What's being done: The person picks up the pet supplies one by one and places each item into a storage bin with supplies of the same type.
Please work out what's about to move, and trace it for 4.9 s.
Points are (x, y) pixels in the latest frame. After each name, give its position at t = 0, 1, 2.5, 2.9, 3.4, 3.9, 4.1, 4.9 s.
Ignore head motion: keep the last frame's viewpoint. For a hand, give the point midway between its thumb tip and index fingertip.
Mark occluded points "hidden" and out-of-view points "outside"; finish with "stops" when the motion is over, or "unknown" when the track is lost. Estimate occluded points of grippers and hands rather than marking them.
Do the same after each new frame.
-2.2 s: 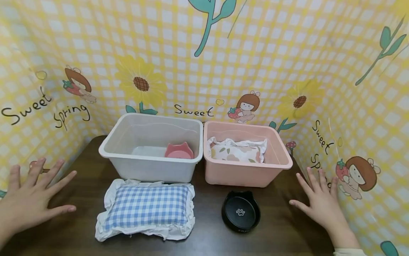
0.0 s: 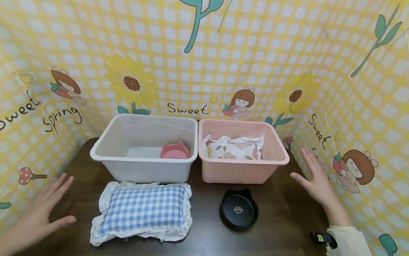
blue gingham pillow with white frill: (144, 210) (144, 210) (145, 209) (147, 208) (148, 208) (150, 206) (151, 204) (164, 202)
left hand: (72, 198) (95, 209) (109, 216) (110, 214) (109, 213) (106, 211) (106, 210) (113, 203)
right hand: (289, 161) (275, 153) stops

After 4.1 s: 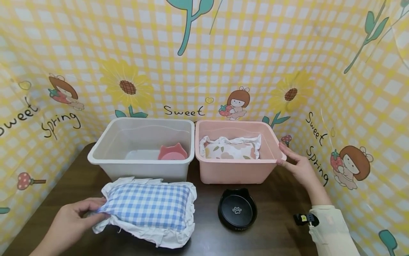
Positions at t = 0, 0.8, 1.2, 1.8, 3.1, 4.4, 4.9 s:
blue gingham pillow with white frill: (148, 206) (160, 203) (167, 195) (181, 173) (201, 139) (221, 127) (227, 129)
left hand: (103, 212) (109, 205) (113, 195) (129, 172) (155, 138) (184, 125) (193, 126)

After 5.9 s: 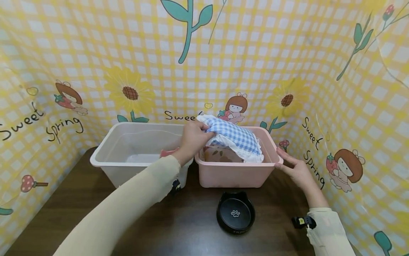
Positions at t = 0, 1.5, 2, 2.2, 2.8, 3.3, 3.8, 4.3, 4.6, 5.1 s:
blue gingham pillow with white frill: (232, 137) (231, 152) stops
left hand: (207, 133) (208, 148) (207, 150) (209, 153) (212, 168) (213, 179) (214, 187) (215, 190) (217, 191) (219, 193)

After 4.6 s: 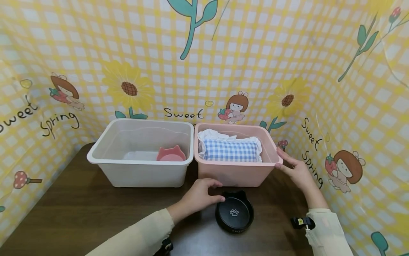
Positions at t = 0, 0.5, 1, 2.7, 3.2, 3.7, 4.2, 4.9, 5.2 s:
black pet bowl with paw print: (234, 212) (234, 212) (234, 213) hidden (215, 205) (206, 197) (197, 189) (183, 175) (174, 166)

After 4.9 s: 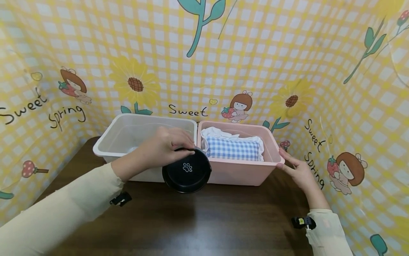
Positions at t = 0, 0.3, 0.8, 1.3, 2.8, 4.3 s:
black pet bowl with paw print: (187, 169) (179, 161) (166, 148) (152, 137) (137, 138) (137, 152)
left hand: (187, 151) (180, 141) (166, 128) (152, 117) (135, 122) (133, 140)

